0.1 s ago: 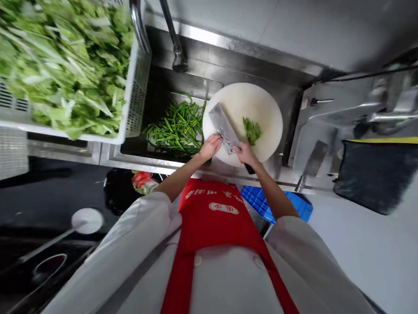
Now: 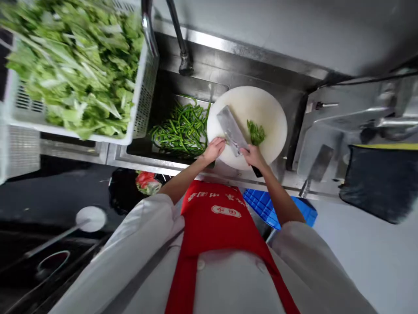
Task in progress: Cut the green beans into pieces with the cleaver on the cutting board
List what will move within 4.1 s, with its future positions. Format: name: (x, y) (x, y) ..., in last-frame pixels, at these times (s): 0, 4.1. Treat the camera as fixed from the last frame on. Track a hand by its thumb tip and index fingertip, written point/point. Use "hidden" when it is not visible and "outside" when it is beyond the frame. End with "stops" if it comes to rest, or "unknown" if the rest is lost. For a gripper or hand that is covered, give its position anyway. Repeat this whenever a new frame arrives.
left hand: (224, 145)/(226, 145) (212, 164)/(209, 166)

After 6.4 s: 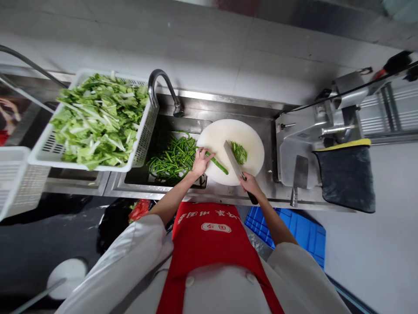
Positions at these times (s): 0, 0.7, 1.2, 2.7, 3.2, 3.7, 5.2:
steel cleaver: (234, 162) (229, 164) (230, 164) (219, 165) (210, 166) (228, 172) (237, 166)
long green bean: (217, 163) (218, 152) (215, 148) (178, 158) (190, 160) (190, 160) (214, 152)
left hand: (208, 160)/(214, 156) (223, 169)/(224, 168) (223, 169)/(224, 168) (197, 162)/(197, 160) (176, 168)/(179, 168) (191, 160)/(193, 159) (227, 165)/(228, 165)
right hand: (239, 177)/(238, 176) (238, 182)/(239, 179) (243, 184)/(242, 181) (222, 191)/(226, 176) (211, 191)/(216, 180) (226, 194)/(230, 184) (245, 184)/(245, 185)

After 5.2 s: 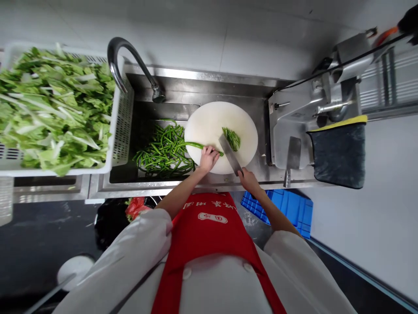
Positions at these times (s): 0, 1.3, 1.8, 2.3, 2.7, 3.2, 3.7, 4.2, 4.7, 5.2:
steel cleaver: (230, 154) (216, 146) (210, 140) (212, 145) (208, 142) (204, 138) (218, 147) (222, 155) (214, 144) (213, 140)
long green bean: (202, 147) (199, 139) (197, 138) (193, 136) (188, 135) (191, 134) (211, 140) (208, 140) (202, 140) (200, 141)
left hand: (219, 155)/(220, 154) (217, 154)/(219, 154) (216, 153)/(217, 153) (212, 152)/(213, 151) (210, 151)/(213, 152) (208, 151)/(209, 149) (219, 158)/(222, 156) (218, 158)/(220, 156) stops
right hand: (239, 172)/(239, 173) (229, 158)/(230, 160) (224, 156)/(226, 157) (227, 158)/(230, 159) (223, 155)/(225, 156) (218, 153)/(220, 153) (232, 162)/(235, 163) (234, 170)/(236, 171) (227, 162)/(229, 163) (226, 159)/(229, 160)

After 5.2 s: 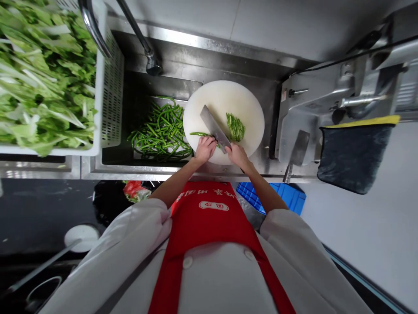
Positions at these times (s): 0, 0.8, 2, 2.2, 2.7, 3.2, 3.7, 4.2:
steel cleaver: (215, 128) (217, 140) (204, 127) (208, 130) (218, 137) (211, 133) (208, 128) (210, 131)
long green bean: (201, 134) (199, 134) (205, 136) (206, 138) (209, 138) (211, 140) (211, 141) hidden
left hand: (216, 146)/(218, 145) (213, 143)/(215, 143) (205, 139)/(207, 137) (204, 138)/(207, 137) (205, 138)/(207, 139) (209, 140)/(212, 139) stops

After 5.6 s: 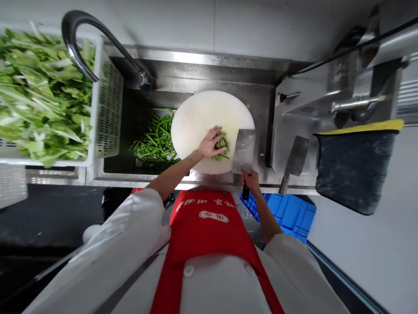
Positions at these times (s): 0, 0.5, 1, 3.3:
steel cleaver: (244, 152) (223, 144) (153, 151) outside
pile of sliced green beans: (221, 146) (222, 146) (146, 154) outside
small white perforated basket: (12, 185) (12, 185) (12, 185) outside
left hand: (227, 148)/(226, 134) (229, 148)/(224, 135) (163, 154)/(142, 138) outside
right hand: (242, 168)/(244, 176) (219, 164)/(217, 169) (166, 180)/(175, 185) outside

